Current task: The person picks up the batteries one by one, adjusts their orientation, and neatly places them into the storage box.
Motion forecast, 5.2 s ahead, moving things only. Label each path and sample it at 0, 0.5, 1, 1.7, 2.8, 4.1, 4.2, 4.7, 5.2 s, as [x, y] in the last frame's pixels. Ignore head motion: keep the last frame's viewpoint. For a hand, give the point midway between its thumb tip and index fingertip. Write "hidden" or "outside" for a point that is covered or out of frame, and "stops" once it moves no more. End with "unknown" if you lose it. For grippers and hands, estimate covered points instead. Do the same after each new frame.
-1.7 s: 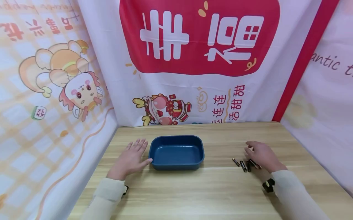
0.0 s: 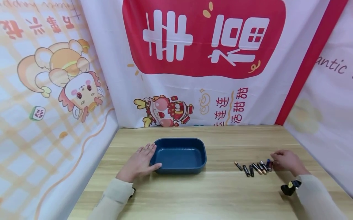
red and black battery: [271, 165] [271, 166] [271, 166] [271, 167] [272, 164] [253, 154] [252, 153] [243, 150] [231, 147]

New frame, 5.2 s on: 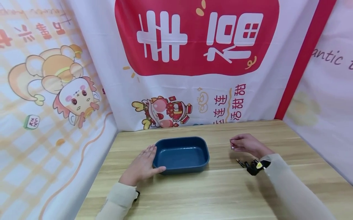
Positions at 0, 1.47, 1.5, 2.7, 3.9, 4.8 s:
red and black battery: [232, 145] [198, 147] [198, 147] [181, 152] [167, 155] [162, 158]
right hand: [228, 141] [194, 143] [194, 143] [177, 148] [163, 151] [159, 156]

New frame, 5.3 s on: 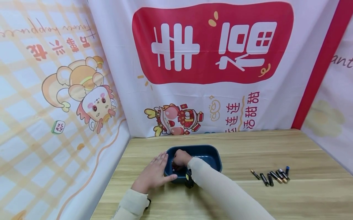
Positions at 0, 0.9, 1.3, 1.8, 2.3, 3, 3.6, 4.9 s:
right hand: [170, 162] [170, 162] [173, 162] [176, 162] [179, 163] [181, 164] [186, 162] [213, 154]

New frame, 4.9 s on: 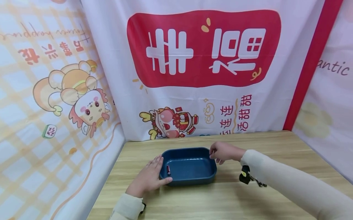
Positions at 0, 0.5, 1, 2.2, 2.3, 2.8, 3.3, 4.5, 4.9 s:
right hand: [207, 156] [215, 155] [224, 154] [250, 153] [251, 153] [259, 158] [267, 162] [280, 171] [280, 173]

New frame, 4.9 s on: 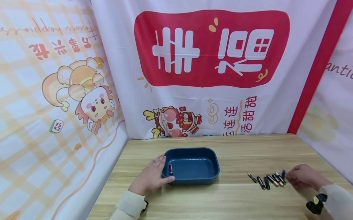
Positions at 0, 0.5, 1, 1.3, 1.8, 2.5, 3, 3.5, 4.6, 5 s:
blue and black battery: [283, 174] [283, 174] [284, 174] [283, 173] [281, 172] [282, 170] [283, 169] [284, 168] [270, 165] [264, 163]
right hand: [284, 176] [287, 178] [281, 174] [279, 173] [276, 171] [278, 171] [280, 169] [279, 167] [266, 163] [259, 162]

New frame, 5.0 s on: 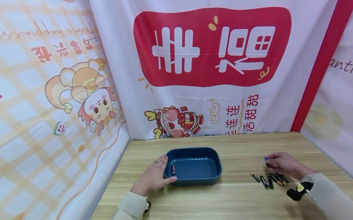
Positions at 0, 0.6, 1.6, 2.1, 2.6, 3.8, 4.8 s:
blue and black battery: [268, 163] [257, 159] [233, 155] [229, 153] [227, 152] [200, 158] [188, 163]
right hand: [262, 161] [252, 156] [228, 152] [225, 150] [222, 148] [196, 156] [184, 161]

